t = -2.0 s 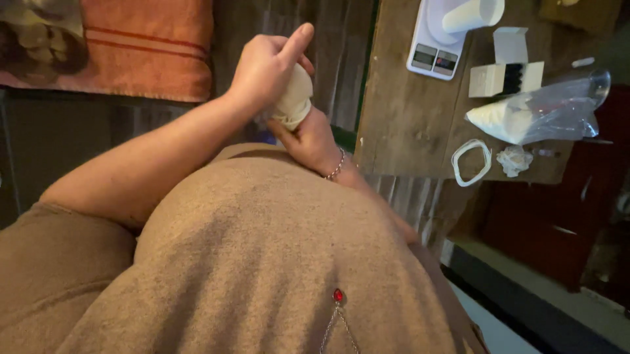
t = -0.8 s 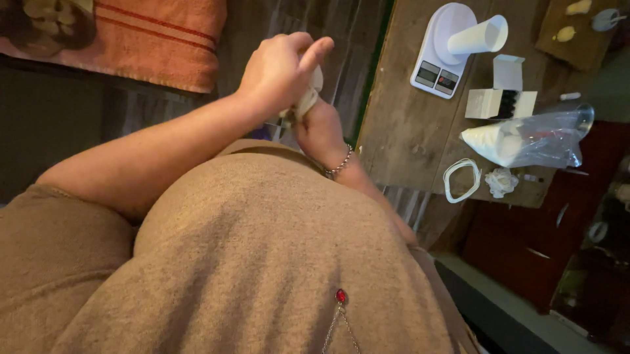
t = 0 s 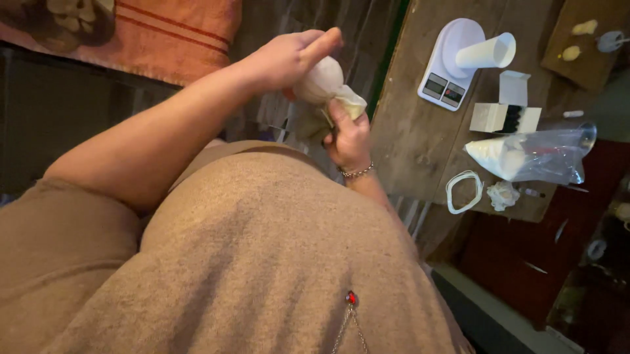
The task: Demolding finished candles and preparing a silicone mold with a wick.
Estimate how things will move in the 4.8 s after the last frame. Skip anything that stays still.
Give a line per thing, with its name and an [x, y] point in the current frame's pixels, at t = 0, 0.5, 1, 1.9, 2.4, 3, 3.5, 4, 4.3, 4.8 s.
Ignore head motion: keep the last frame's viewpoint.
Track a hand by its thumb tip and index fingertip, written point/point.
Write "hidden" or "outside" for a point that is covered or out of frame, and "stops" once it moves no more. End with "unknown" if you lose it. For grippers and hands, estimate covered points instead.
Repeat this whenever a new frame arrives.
white ribbed silicone mold: [321, 78] [321, 77] [322, 79] [329, 76] [314, 82] [310, 92] [315, 77] [322, 87] [316, 81] [314, 81]
cream wiping cloth: [345, 103] [328, 108] [330, 110] [340, 112] [320, 115] [313, 122] [331, 104] [342, 109] [342, 110] [324, 117]
left hand: [334, 37]/[334, 50] [336, 41]/[320, 55] [344, 47]/[321, 57] [345, 46]/[331, 50] [338, 45]/[316, 57] [336, 49]/[308, 74] [329, 49]/[318, 55] [337, 52]/[317, 65] [329, 39]/[322, 62] [325, 36]/[318, 68]
right hand: [333, 102]/[331, 95] [305, 114]/[303, 103] [309, 116]/[306, 104] [321, 118]/[321, 107] [307, 123]/[302, 108] [298, 123]/[304, 111] [308, 101]/[308, 90] [320, 109]/[322, 96] [315, 113]/[318, 101] [301, 122]/[306, 106]

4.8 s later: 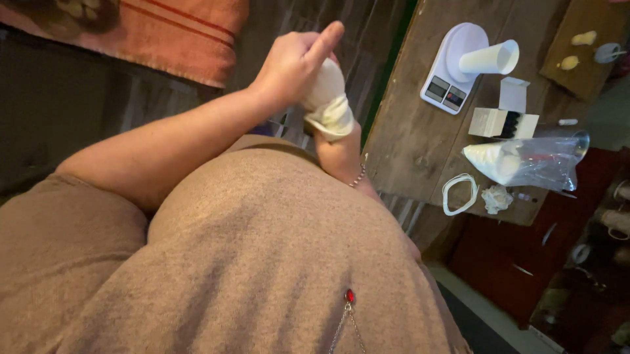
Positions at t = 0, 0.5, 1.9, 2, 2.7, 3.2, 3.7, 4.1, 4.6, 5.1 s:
white ribbed silicone mold: [325, 83] [319, 82] [284, 74] [288, 75] [257, 50] [237, 27] [225, 27] [186, 10] [199, 37] [208, 32]
cream wiping cloth: [332, 118] [346, 115] [399, 110] [363, 97] [265, 71] [263, 60] [252, 60] [247, 30] [240, 54] [228, 51]
left hand: [340, 39]/[329, 70] [325, 23]/[319, 62] [271, 22]/[294, 51] [273, 24]/[293, 51] [255, 18]/[261, 34] [247, 4]/[248, 19] outside/[224, 19] outside outside/[212, 15] outside/[217, 15]
right hand: [308, 122]/[314, 107] [328, 127]/[334, 112] [384, 118]/[407, 104] [339, 108]/[373, 93] [247, 82]/[244, 74] [240, 66]/[236, 54] [225, 70]/[223, 52] [228, 48]/[229, 34] [205, 74]/[209, 52] [201, 73]/[202, 66]

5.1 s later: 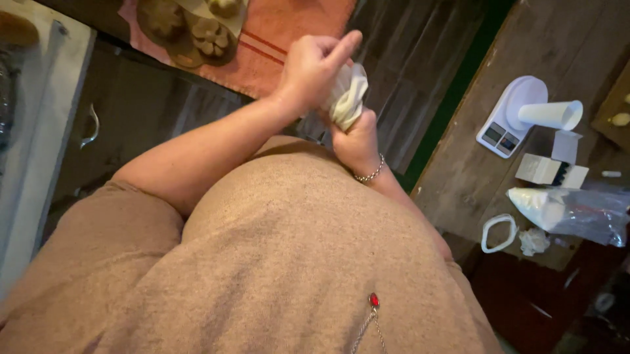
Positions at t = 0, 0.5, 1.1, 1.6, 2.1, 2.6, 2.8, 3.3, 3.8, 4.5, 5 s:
cream wiping cloth: [349, 98] [371, 94] [348, 104] [342, 110] [342, 108] [362, 99] [359, 100] [349, 107] [345, 108] [356, 107] [366, 116]
left hand: [359, 41]/[346, 67] [357, 63]/[360, 51] [348, 43]/[345, 62] [346, 49]/[339, 77] [352, 54]/[339, 75] [347, 64]/[352, 52] [356, 67]/[349, 64] [352, 60]/[349, 73] [343, 48]/[338, 73] [353, 60]/[356, 58] [354, 51]/[353, 68]
right hand: [321, 114]/[324, 108] [344, 103]/[347, 92] [328, 127]/[330, 116] [322, 128]/[324, 123] [324, 128]/[326, 120] [339, 105]/[341, 100] [330, 108]/[333, 102] [331, 127]/[327, 121] [330, 122]/[331, 122] [327, 118]/[332, 102] [334, 124]/[344, 111]

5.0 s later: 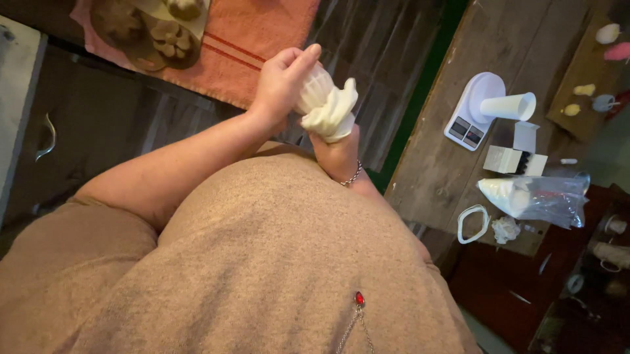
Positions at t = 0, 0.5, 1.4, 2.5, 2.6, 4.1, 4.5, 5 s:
white ribbed silicone mold: [313, 88] [314, 92] [316, 86] [315, 95] [315, 91] [301, 75] [305, 69] [315, 81]
cream wiping cloth: [332, 113] [323, 113] [330, 108] [320, 118] [320, 115] [308, 95] [318, 95] [332, 96]
left hand: [315, 50]/[317, 68] [320, 59]/[315, 77] [314, 54]/[317, 63] [318, 59]/[323, 69] [316, 56]/[322, 67] [308, 50]/[311, 50] [306, 46]/[310, 35] [315, 54]/[318, 63]
right hand: [302, 123]/[310, 109] [306, 127]/[309, 119] [305, 116]/[308, 107] [303, 120]/[303, 107] [305, 119]/[303, 105] [297, 108]/[295, 93] [295, 113]/[294, 90] [305, 110]/[309, 86]

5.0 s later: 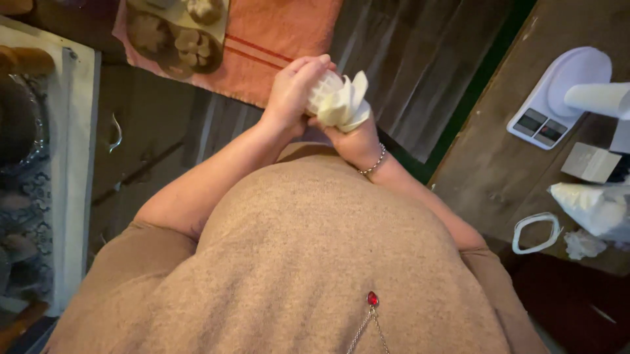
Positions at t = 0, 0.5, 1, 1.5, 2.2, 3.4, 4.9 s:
white ribbed silicone mold: [323, 90] [338, 83] [296, 69] [296, 63] hidden [262, 4] hidden
cream wiping cloth: [345, 103] [356, 92] [438, 92] [449, 98] [434, 113] [404, 172] [455, 224]
left hand: [324, 59]/[330, 67] [327, 43]/[332, 54] [267, 16]/[303, 36] [253, 3]/[299, 28] [285, 21]/outside [355, 128]/[358, 124] [473, 237]/[491, 236]
right hand: [316, 120]/[320, 93] [326, 114]/[337, 88] [443, 92]/[433, 83] [457, 90]/[452, 85] [447, 113]/[432, 101] [391, 181]/[396, 172] [467, 242]/[476, 234]

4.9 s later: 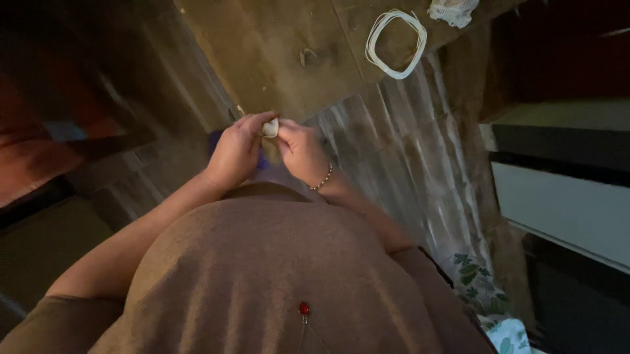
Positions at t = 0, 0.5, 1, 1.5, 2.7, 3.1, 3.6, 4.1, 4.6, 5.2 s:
cream wiping cloth: [270, 130] [255, 85] [265, 71] stops
left hand: [260, 132]/[273, 113] [244, 81]/[251, 63] [261, 76]/[272, 46] [303, 120]/[329, 100] [453, 127]/[463, 118] [493, 89]/[504, 83] [531, 82]/[528, 64] [487, 85]/[478, 71] [455, 61]/[448, 36] [454, 49]/[437, 27]
right hand: [271, 138]/[264, 125] [329, 100]/[312, 84] [324, 157]/[321, 159] [376, 168]/[374, 155] [450, 179]/[445, 171] [495, 146]/[488, 142] [552, 77]/[545, 70] [519, 58]/[512, 44] [512, 41]/[503, 8] [524, 43]/[500, 16]

